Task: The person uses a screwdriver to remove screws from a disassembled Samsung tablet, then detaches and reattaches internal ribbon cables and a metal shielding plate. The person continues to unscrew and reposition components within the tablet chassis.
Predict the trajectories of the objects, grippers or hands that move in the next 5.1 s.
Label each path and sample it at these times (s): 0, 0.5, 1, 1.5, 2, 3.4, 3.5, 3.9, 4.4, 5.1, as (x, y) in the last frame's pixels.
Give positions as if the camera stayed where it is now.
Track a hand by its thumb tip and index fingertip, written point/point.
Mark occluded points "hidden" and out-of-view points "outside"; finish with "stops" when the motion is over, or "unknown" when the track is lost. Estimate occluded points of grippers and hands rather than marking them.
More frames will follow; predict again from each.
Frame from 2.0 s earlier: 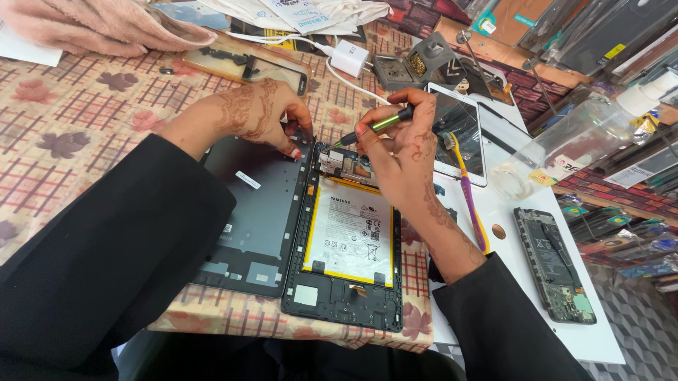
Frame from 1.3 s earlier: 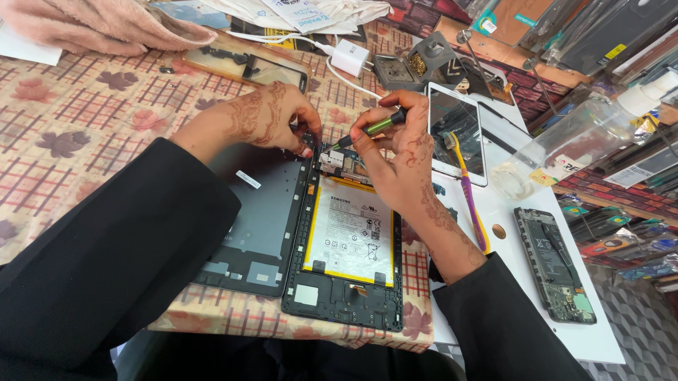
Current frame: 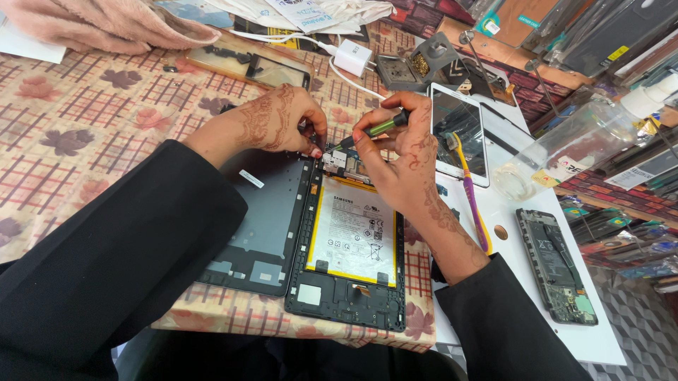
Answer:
green and black precision screwdriver: (371, 130) (370, 130) (367, 131) (352, 116) (337, 117) (367, 106) (369, 107) (358, 114) stops
left hand: (318, 159)/(319, 144) (317, 159)/(318, 143) (313, 148)/(319, 132) (306, 143)/(321, 127) (315, 166)/(311, 142) (321, 159)/(321, 135) stops
right hand: (358, 134)/(387, 103) (359, 134)/(387, 103) (355, 133)/(383, 103) (348, 123)/(377, 78) (330, 128)/(352, 85) (365, 110)/(411, 71) (366, 110)/(413, 70) (350, 122)/(388, 74) stops

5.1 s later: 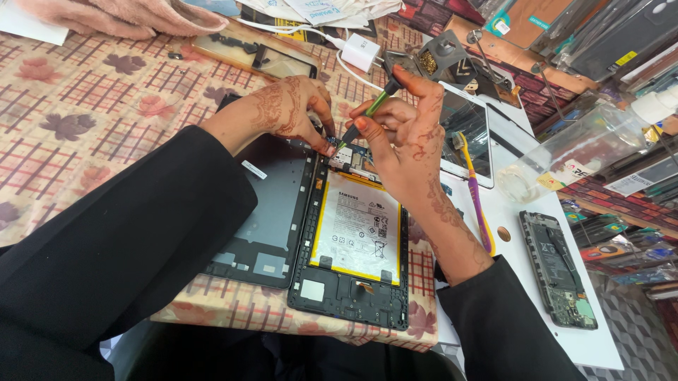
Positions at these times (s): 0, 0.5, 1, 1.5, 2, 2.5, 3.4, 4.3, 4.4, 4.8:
green and black precision screwdriver: (369, 112) (364, 115) (364, 117) (355, 122) (349, 124) (354, 121) (348, 126) (387, 113) (385, 113) (380, 115)
left hand: (327, 157)/(328, 133) (326, 155)/(328, 132) (329, 156)/(328, 133) (324, 154)/(327, 130) (292, 147)/(309, 130) (295, 148)/(298, 131) (302, 132)/(298, 112) (324, 147)/(306, 120) (325, 153)/(301, 124) (327, 154)/(302, 122)
right hand: (360, 119)/(398, 72) (354, 126)/(397, 78) (360, 125)/(392, 87) (348, 137)/(374, 94) (347, 133)/(385, 112) (350, 132)/(388, 110) (341, 138)/(379, 120) (390, 107)/(426, 77) (387, 108)/(422, 74) (382, 108)/(416, 79)

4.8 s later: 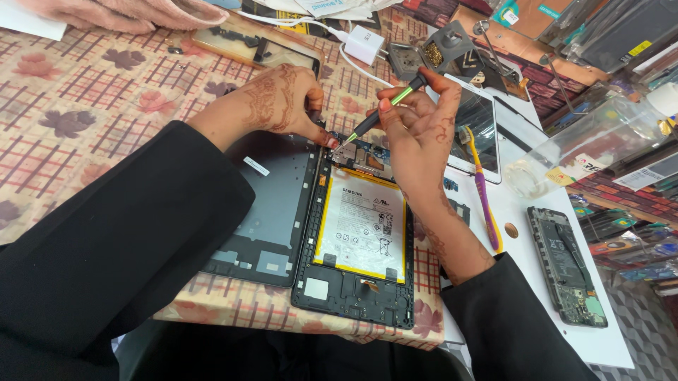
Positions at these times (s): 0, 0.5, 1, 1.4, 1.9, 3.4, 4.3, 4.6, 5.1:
green and black precision screwdriver: (383, 110) (383, 111) (383, 110) (381, 108) (356, 128) (350, 135) (350, 134) (351, 132) (356, 131)
right hand: (386, 102)/(421, 72) (386, 103)/(421, 71) (384, 105)/(418, 70) (379, 103)/(420, 63) (356, 139)/(377, 106) (349, 143)/(367, 113) (350, 142)/(369, 110) (351, 142)/(373, 109) (355, 144)/(382, 109)

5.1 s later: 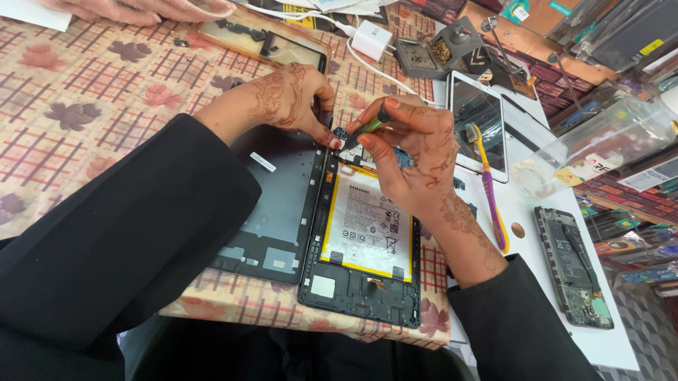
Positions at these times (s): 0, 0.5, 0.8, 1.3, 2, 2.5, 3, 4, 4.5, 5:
green and black precision screwdriver: (366, 128) (367, 121) (367, 120) (371, 113) (369, 114) (378, 110) (356, 104) (365, 107) (375, 107) (361, 108)
right hand: (364, 141)/(393, 106) (366, 133)/(395, 93) (359, 128)/(393, 99) (362, 121)/(405, 85) (356, 129)/(398, 87) (361, 124)/(416, 82) (337, 125)/(380, 75) (353, 123)/(397, 74) (369, 116)/(408, 80) (351, 120)/(389, 80)

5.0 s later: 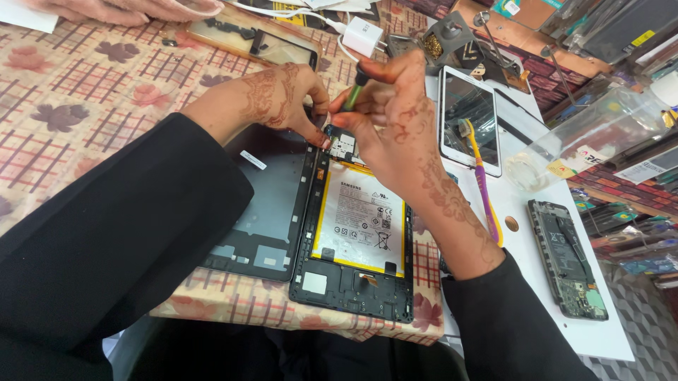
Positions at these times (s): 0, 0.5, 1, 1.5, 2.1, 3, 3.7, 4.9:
green and black precision screwdriver: (349, 104) (361, 104) (351, 116) (349, 108) (351, 109) (353, 109) (365, 100) (362, 109)
left hand: (318, 149)/(309, 123) (320, 151)/(312, 123) (316, 149)/(313, 121) (317, 150)/(314, 113) (321, 152)/(330, 122) (321, 147)/(329, 121) (297, 108)/(310, 103) (291, 104)/(305, 96)
right hand: (339, 116)/(375, 75) (346, 117)/(392, 68) (330, 141)/(379, 85) (335, 131)/(372, 84) (339, 121)/(375, 84) (334, 133)/(379, 70) (360, 101)/(393, 66) (354, 110)/(384, 91)

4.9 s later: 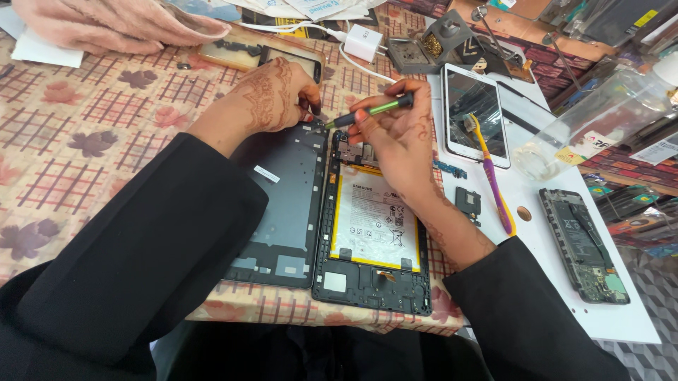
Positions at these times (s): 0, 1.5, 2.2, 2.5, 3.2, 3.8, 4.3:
green and black precision screwdriver: (370, 112) (392, 121) (390, 112) (394, 112) (391, 113) (397, 105) (397, 107)
left hand: (302, 113)/(314, 104) (329, 136)/(337, 120) stops
right hand: (362, 113)/(390, 92) (394, 112)/(421, 93) (385, 109)/(415, 75) (384, 105)/(418, 72) (384, 106)/(414, 72) (386, 104)/(439, 64) (383, 102)/(439, 82)

